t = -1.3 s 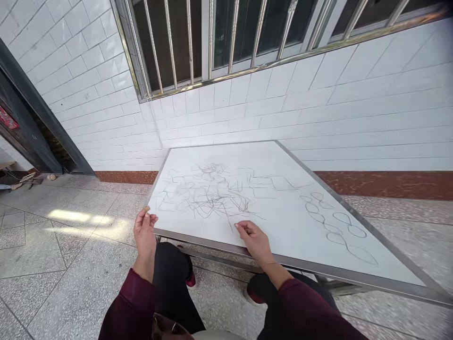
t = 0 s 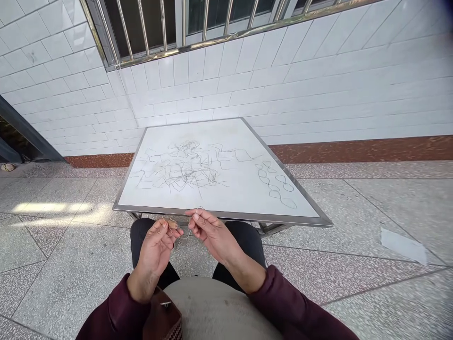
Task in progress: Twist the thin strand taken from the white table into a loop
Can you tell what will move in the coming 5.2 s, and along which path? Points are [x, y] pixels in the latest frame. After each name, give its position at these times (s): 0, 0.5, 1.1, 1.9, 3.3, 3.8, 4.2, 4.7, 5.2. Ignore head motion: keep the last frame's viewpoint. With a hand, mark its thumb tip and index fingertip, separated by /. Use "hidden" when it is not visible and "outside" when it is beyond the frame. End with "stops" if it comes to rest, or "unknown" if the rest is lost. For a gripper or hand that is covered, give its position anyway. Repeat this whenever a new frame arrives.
thin bent wire strand: [186, 234] [191, 226] [188, 229] [190, 229] [188, 225] [180, 238] [182, 238] [180, 228] [182, 231]
left hand: [168, 222]/[169, 228] [175, 226]/[181, 230] [188, 236]/[186, 217] [194, 249]/[190, 222] [192, 238]/[181, 215] [182, 248]/[180, 212] [184, 246]/[186, 211] [176, 226]/[170, 214] [178, 233]/[173, 216]
right hand: [194, 214]/[187, 213] [198, 218]/[188, 218] [194, 227]/[185, 224] [189, 239]/[181, 237] [186, 233]/[179, 228] [187, 237]/[179, 245] [183, 240]/[184, 244] [184, 230]/[184, 234] [185, 225]/[185, 222]

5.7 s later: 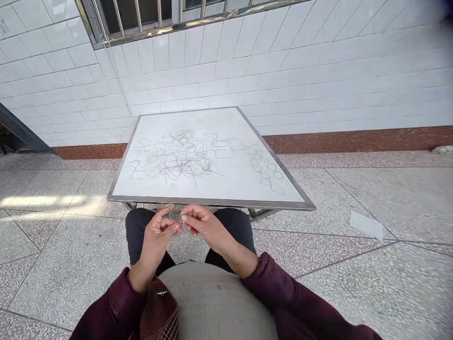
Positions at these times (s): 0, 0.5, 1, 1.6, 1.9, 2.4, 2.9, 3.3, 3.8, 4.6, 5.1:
left hand: [179, 223]/[172, 206] [180, 222]/[174, 208] [181, 223]/[175, 209] [170, 216]/[161, 203] [168, 216]/[160, 203] [170, 215]/[161, 202] [169, 211]/[159, 199] [170, 212]/[161, 200] [174, 214]/[166, 203] [173, 214]/[166, 205] [173, 213]/[163, 200]
right hand: [181, 216]/[183, 216] [179, 215]/[182, 219] [180, 214]/[182, 220] [178, 223]/[179, 227] [180, 216]/[181, 225] [186, 212]/[187, 218] [186, 215]/[186, 211] [186, 226]/[178, 227] [182, 223]/[180, 225] [185, 220]/[181, 224] [182, 223]/[178, 224]

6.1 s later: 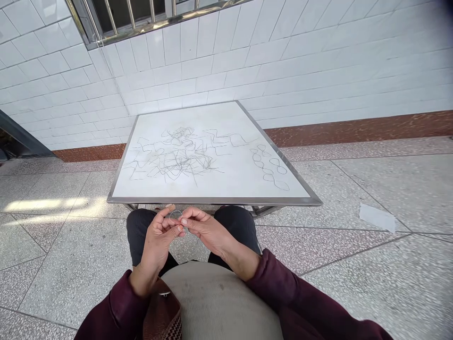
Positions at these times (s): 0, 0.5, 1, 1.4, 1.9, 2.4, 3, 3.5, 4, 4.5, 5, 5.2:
right hand: [182, 219]/[185, 221] [182, 217]/[180, 221] [187, 229]/[173, 218] [186, 227]/[172, 218] [184, 229]/[169, 221] [185, 229]/[176, 226] [184, 225]/[183, 231] [183, 229]/[174, 224] [183, 230]/[175, 226] [187, 231]/[175, 228] [185, 230]/[177, 223] [184, 228]/[182, 223]

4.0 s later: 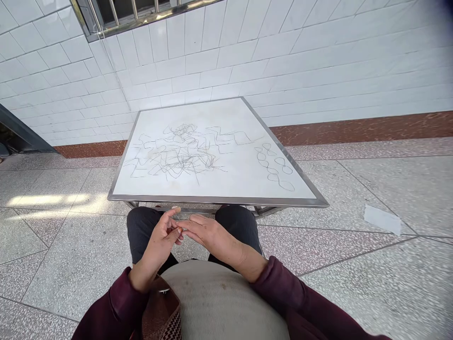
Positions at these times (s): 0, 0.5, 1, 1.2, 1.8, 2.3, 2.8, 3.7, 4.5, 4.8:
thin bent wire strand: [179, 227] [180, 228] [181, 228] [181, 226] [182, 225] [182, 230] [188, 228] [189, 231] [188, 231] [189, 236]
left hand: [184, 226]/[180, 210] [185, 229]/[182, 211] [181, 225]/[178, 209] [180, 223]/[177, 209] [181, 225]/[180, 210] [183, 229]/[175, 203] [192, 227]/[184, 205] [192, 233]/[185, 212] [192, 232]/[183, 213] [193, 236]/[185, 217]
right hand: [184, 230]/[175, 225] [188, 231]/[175, 227] [186, 230]/[178, 222] [185, 227]/[183, 222] [184, 225]/[185, 229] [183, 230]/[180, 226] [189, 226]/[187, 223] [188, 228]/[190, 231] [187, 226]/[188, 231] [188, 232]/[190, 236]

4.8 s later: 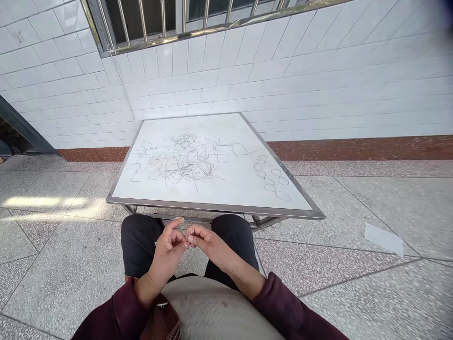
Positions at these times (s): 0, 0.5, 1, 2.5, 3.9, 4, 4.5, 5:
thin bent wire strand: [187, 241] [185, 241] [182, 241] [183, 244] [183, 246] [185, 247] [189, 251] [193, 259]
left hand: [191, 240]/[183, 221] [190, 242]/[182, 225] [184, 242]/[177, 226] [184, 245]/[179, 228] [185, 247]/[182, 232] [186, 247]/[183, 232] [188, 248]/[180, 227] [192, 252]/[179, 227]
right hand: [185, 236]/[188, 241] [184, 236]/[185, 234] [182, 236]/[182, 235] [182, 240]/[184, 242] [183, 242]/[185, 243] [183, 243]/[185, 243] [185, 240]/[178, 234] [190, 240]/[177, 241]

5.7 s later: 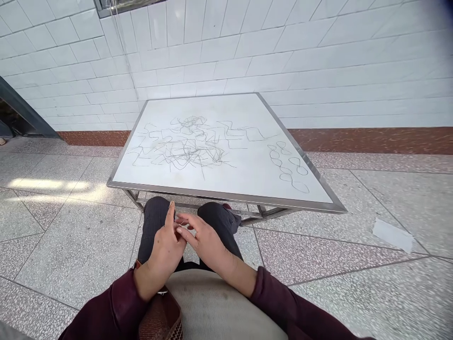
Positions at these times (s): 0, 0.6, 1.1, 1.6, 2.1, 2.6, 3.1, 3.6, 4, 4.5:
thin bent wire strand: [179, 228] [182, 229] [183, 232] [178, 227] [180, 225] [173, 220] [175, 221] stops
left hand: [183, 233]/[172, 202] [185, 234]/[176, 204] [184, 240]/[178, 206] [184, 231]/[170, 201] [184, 231]/[175, 204] [176, 221]/[160, 201] [178, 222]/[163, 202] [183, 223]/[171, 205] [175, 220]/[164, 203] [175, 221]/[165, 205]
right hand: [179, 229]/[176, 218] [180, 227]/[177, 220] [185, 225]/[180, 234] [177, 226]/[175, 216] [179, 226]/[176, 221] [184, 225]/[183, 229] [182, 226]/[182, 228] [187, 222]/[185, 225] [191, 217]/[186, 223] [187, 223]/[187, 227]

